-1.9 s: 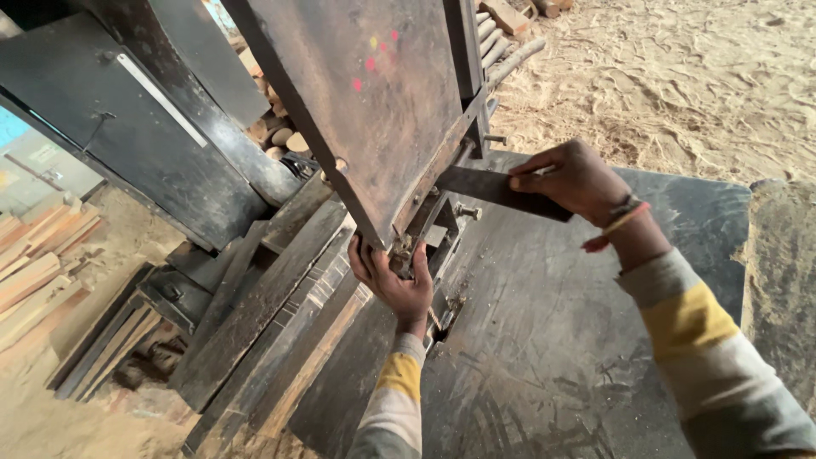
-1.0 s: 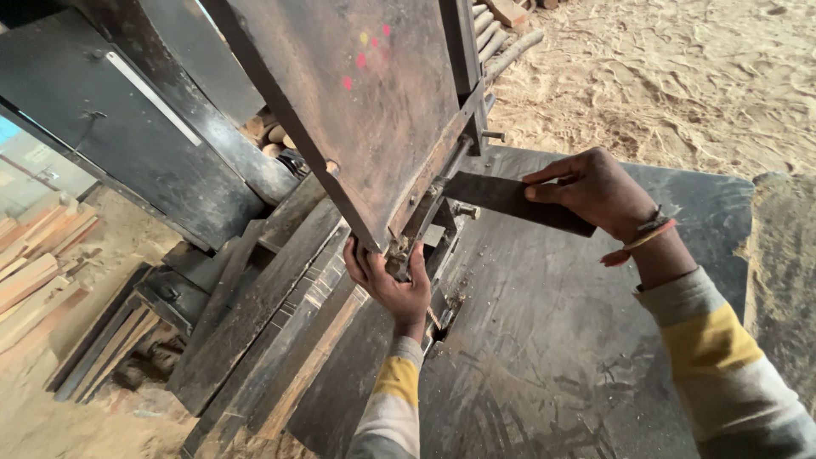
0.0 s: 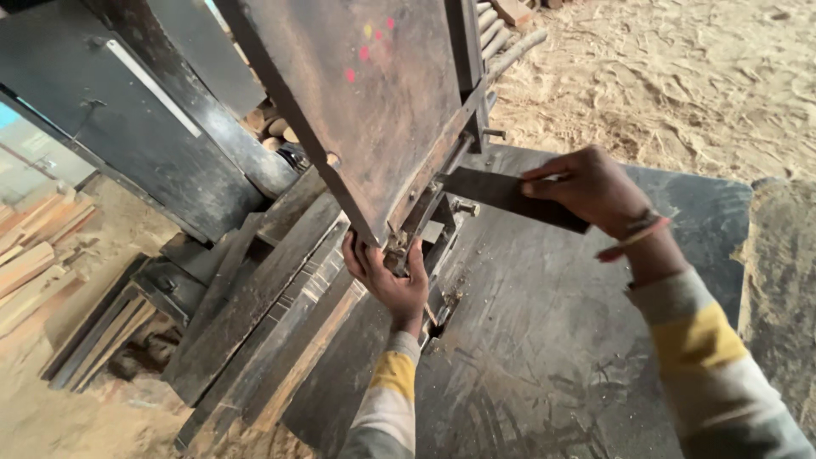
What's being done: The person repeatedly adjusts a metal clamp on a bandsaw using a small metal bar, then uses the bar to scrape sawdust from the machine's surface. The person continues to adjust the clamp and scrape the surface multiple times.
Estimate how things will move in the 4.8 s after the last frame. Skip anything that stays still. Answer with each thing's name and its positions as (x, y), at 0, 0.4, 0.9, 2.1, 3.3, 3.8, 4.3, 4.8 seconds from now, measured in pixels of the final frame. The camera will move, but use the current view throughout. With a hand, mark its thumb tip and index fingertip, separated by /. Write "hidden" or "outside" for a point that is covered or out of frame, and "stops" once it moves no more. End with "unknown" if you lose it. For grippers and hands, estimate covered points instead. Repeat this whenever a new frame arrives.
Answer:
flat dark metal bar: (516, 199) (530, 199) (500, 178) (509, 168) (502, 181) (509, 173) (514, 168) (536, 156)
right hand: (524, 187)/(521, 172) (547, 190)/(543, 177) (513, 172)/(513, 163) (525, 170)/(517, 167) (509, 175)/(511, 162) (520, 166)/(521, 157) (527, 165)/(527, 156) (529, 170)/(534, 175)

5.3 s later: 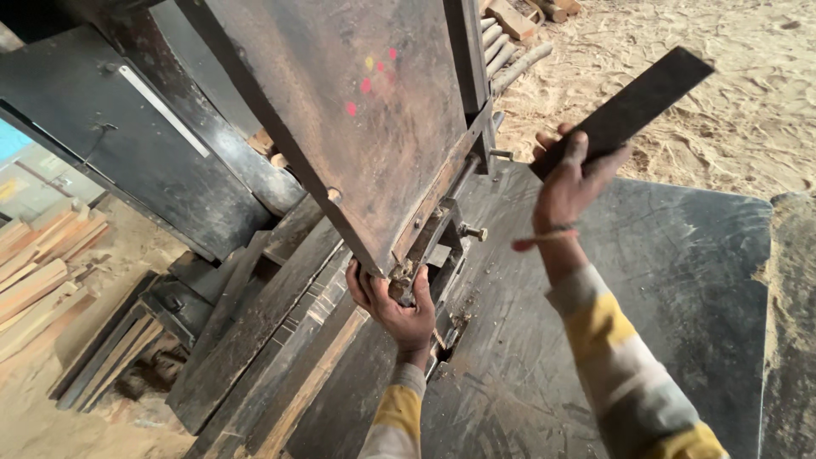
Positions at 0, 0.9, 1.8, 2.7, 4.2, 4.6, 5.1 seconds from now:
flat dark metal bar: (621, 115) (518, 109) (554, 124) (507, 149) (422, 223) (457, 219) (423, 232)
left hand: (423, 270)/(379, 258) (423, 269)/(385, 259) (424, 271)/(386, 265) (428, 273)/(389, 267) (433, 299)/(397, 256) (434, 310)/(403, 268) (436, 305)/(405, 259)
right hand: (579, 137)/(612, 129) (515, 130)/(517, 131) (540, 145)/(537, 146) (506, 163)/(500, 171) (425, 256)/(428, 257) (448, 256)/(453, 248) (419, 260)/(428, 257)

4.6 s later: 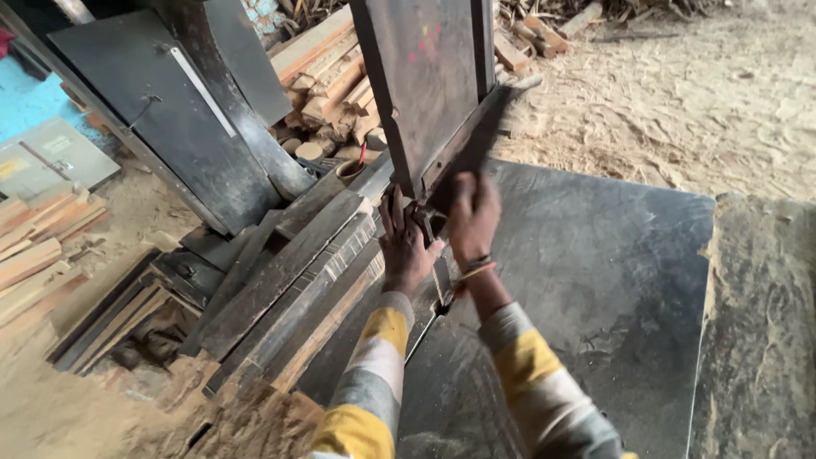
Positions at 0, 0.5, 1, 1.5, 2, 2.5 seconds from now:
flat dark metal bar: (472, 150) (444, 164) (448, 152) (448, 150) (457, 156) (471, 155)
left hand: (442, 243)/(420, 206) (443, 240)/(423, 198) (451, 240)/(421, 186) (452, 242)/(422, 186) stops
right hand: (464, 176)/(466, 176) (439, 184)/(445, 187) (436, 174)/(442, 176) (435, 175)/(443, 173) (446, 183)/(448, 181) (455, 189)/(458, 188)

